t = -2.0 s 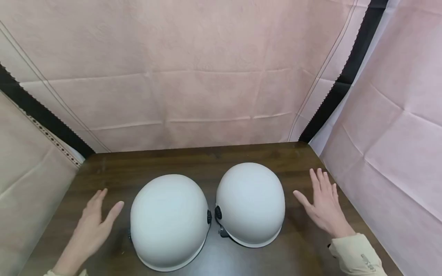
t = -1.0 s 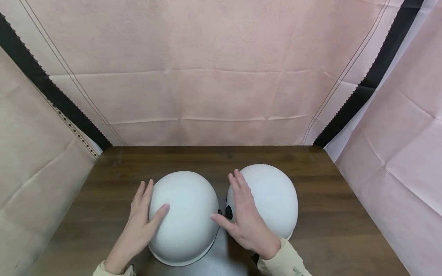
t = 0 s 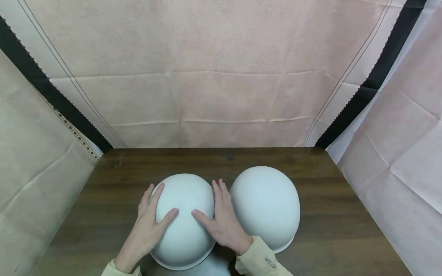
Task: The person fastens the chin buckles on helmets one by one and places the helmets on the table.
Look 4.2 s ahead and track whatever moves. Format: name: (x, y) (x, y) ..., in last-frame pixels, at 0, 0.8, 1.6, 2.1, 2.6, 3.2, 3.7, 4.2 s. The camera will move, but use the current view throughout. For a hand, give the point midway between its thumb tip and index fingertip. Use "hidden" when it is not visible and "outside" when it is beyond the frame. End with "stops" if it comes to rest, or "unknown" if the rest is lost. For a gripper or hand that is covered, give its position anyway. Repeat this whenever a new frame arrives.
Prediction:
white helmet: (183, 221) (184, 221) (180, 221) (175, 220) stops
left hand: (168, 196) (167, 195) (161, 195) (155, 192) (151, 191) (146, 191) (153, 193) (156, 195)
right hand: (203, 195) (205, 197) (200, 197) (193, 194) (189, 192) (183, 192) stops

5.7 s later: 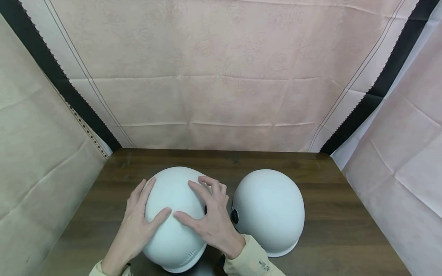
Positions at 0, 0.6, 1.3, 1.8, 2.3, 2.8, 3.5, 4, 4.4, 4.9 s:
white helmet: (175, 219) (175, 219) (175, 218) (175, 219) (173, 219) (173, 218) (170, 219) (169, 219) (162, 218) (160, 217)
left hand: (161, 192) (158, 193) (155, 195) (156, 196) (161, 195) (160, 194) (162, 196) (156, 195) (146, 194) (137, 192)
right hand: (180, 198) (184, 196) (190, 191) (193, 193) (188, 193) (188, 193) (184, 194) (183, 195) (196, 197) (175, 230)

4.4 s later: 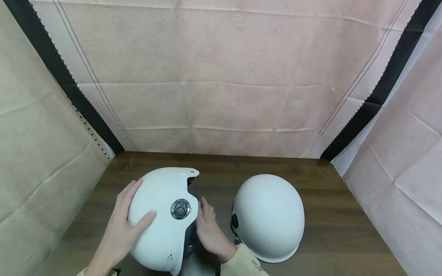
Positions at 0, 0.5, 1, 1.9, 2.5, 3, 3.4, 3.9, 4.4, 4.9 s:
left hand: (149, 195) (140, 193) (131, 193) (141, 191) (135, 189) (125, 190) (126, 193) (127, 190) (150, 187) (162, 207)
right hand: (198, 199) (176, 233) (178, 231) (188, 224) (191, 222) (195, 216) (197, 213) (200, 205) (208, 201) (214, 201)

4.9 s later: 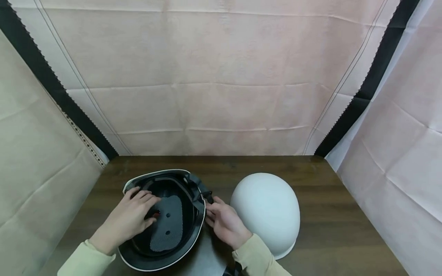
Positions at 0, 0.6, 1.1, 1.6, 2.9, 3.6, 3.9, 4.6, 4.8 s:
left hand: (157, 210) (152, 215) (151, 212) (162, 207) (155, 185) (160, 185) (163, 186) (165, 189) (166, 190)
right hand: (210, 202) (235, 172) (235, 161) (241, 157) (250, 153) (202, 176) (188, 184) (178, 187) (177, 188)

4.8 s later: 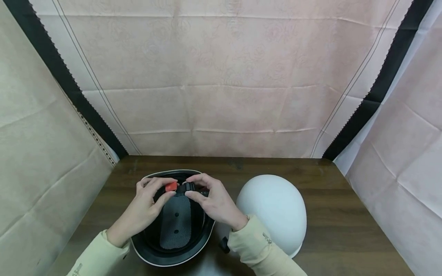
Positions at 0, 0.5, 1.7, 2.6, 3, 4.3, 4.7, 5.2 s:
left hand: (174, 189) (175, 191) (175, 193) (173, 194) (170, 202) (159, 192) (149, 193) (148, 197)
right hand: (184, 187) (183, 188) (178, 191) (186, 188) (200, 186) (207, 187) (207, 188) (210, 191)

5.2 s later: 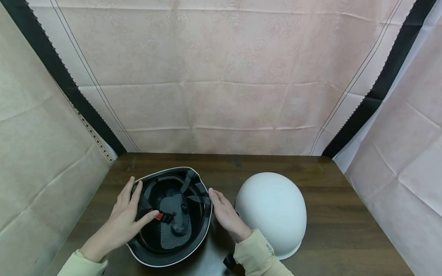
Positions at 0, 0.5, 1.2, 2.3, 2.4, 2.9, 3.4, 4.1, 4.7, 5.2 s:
white helmet: (171, 217) (172, 217) (170, 217) (169, 217) (169, 217) (171, 219) (174, 219) (178, 219) (182, 215) (181, 216)
left hand: (147, 195) (149, 194) (149, 189) (154, 179) (162, 173) (200, 182) (198, 184) (195, 185) (191, 183) (187, 185)
right hand: (210, 189) (205, 197) (204, 198) (201, 193) (201, 193) (200, 195) (202, 190) (202, 189) (207, 190) (206, 190)

